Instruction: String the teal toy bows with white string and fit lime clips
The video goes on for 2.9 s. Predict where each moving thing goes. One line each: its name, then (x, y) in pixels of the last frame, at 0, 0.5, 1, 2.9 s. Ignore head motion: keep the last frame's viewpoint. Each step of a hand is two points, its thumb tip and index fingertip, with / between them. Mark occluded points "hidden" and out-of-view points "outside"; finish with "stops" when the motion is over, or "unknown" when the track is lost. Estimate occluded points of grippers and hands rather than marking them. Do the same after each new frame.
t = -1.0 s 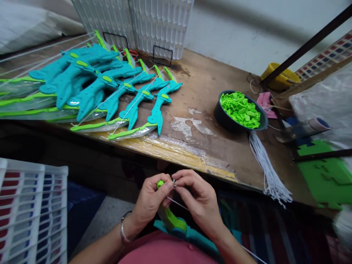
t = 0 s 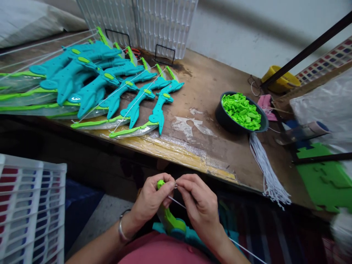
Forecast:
right hand: (182, 186)/(175, 186) (182, 188)/(178, 189) (175, 193)/(174, 189) unknown

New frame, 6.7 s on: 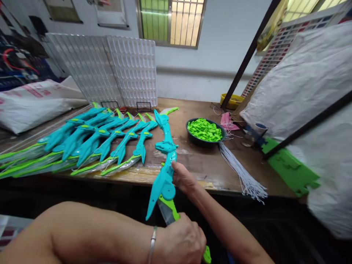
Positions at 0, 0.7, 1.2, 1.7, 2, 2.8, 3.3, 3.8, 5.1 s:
teal toy bow with lime tips: (168, 148) (173, 169) (169, 160) (174, 165) (177, 173) (180, 177) (178, 184) (181, 190) (163, 155)
small lime clip: hidden hidden (192, 178) (182, 173) (179, 174) (181, 179) (177, 187) (180, 193) hidden
left hand: (207, 255)/(193, 236) (173, 177)/(175, 171) (168, 166)/(169, 165) (171, 170)/(176, 166) (176, 179)/(178, 176) (182, 180)/(180, 184) (177, 188)/(178, 189) (181, 193)/(182, 193) (165, 162)/(170, 152)
right hand: (172, 161)/(163, 164) (175, 198)/(170, 185) (190, 179)/(190, 173) (182, 176)/(180, 170) (182, 179)/(180, 174) (184, 184)/(180, 176) (178, 190)/(183, 181) (181, 197)/(186, 189) (196, 133)/(198, 131)

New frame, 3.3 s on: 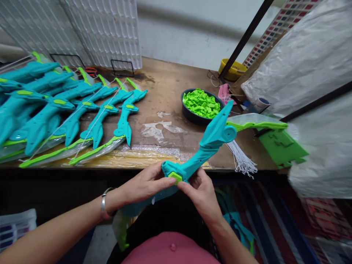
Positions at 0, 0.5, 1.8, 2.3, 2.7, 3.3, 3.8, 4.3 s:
teal toy bow with lime tips: (176, 173) (179, 177) (155, 138) (168, 170) (172, 181) (174, 185) (172, 193) (179, 200)
small lime clip: hidden hidden hidden (183, 161) (174, 186) (176, 189) (172, 197) (177, 207)
left hand: (176, 180)/(176, 178) (179, 183)/(179, 180) (158, 149)/(165, 134) (173, 182)/(175, 167) (178, 193)/(178, 170) (178, 195)/(180, 179) (177, 199)/(175, 196) (175, 204)/(181, 193)
right hand: (177, 181)/(181, 169) (178, 185)/(183, 175) (193, 108)/(195, 106) (183, 157)/(183, 156) (177, 181)/(178, 185) (177, 186)/(179, 179) (173, 192)/(176, 187) (177, 205)/(183, 200)

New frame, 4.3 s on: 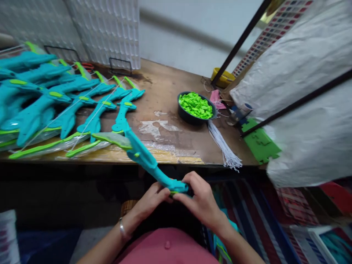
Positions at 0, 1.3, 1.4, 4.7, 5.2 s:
teal toy bow with lime tips: (176, 187) (169, 195) (170, 195) (156, 179) (173, 204)
small lime clip: (174, 194) (170, 202) (171, 201) (156, 186) (173, 210)
white bow string: hidden hidden (204, 136) (209, 165) (234, 198)
left hand: (172, 190)/(177, 183) (170, 184)/(172, 187) (170, 181)/(173, 182) (142, 171)/(136, 149) (100, 173)/(110, 165)

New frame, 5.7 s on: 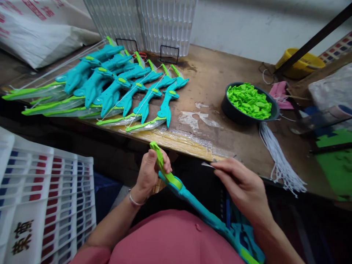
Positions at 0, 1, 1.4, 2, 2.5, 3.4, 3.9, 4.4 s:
teal toy bow with lime tips: (212, 219) hidden hidden (194, 210) (194, 213) (191, 209) stops
white bow string: (209, 166) (167, 177) (166, 171) (202, 173) (247, 214) (263, 227) (254, 221) (245, 213)
right hand: (218, 171)/(212, 168) (178, 177)/(169, 176) (176, 176)/(166, 167) (208, 164)/(203, 166) (182, 168)/(183, 173) (187, 164)/(182, 162) (183, 165)/(183, 168) (187, 164)/(186, 166)

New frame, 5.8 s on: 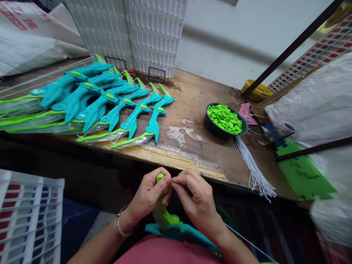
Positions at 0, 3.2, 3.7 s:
teal toy bow with lime tips: (180, 232) hidden (80, 72)
right hand: (176, 184)/(173, 188) (223, 130)/(224, 128) (222, 124)/(225, 123)

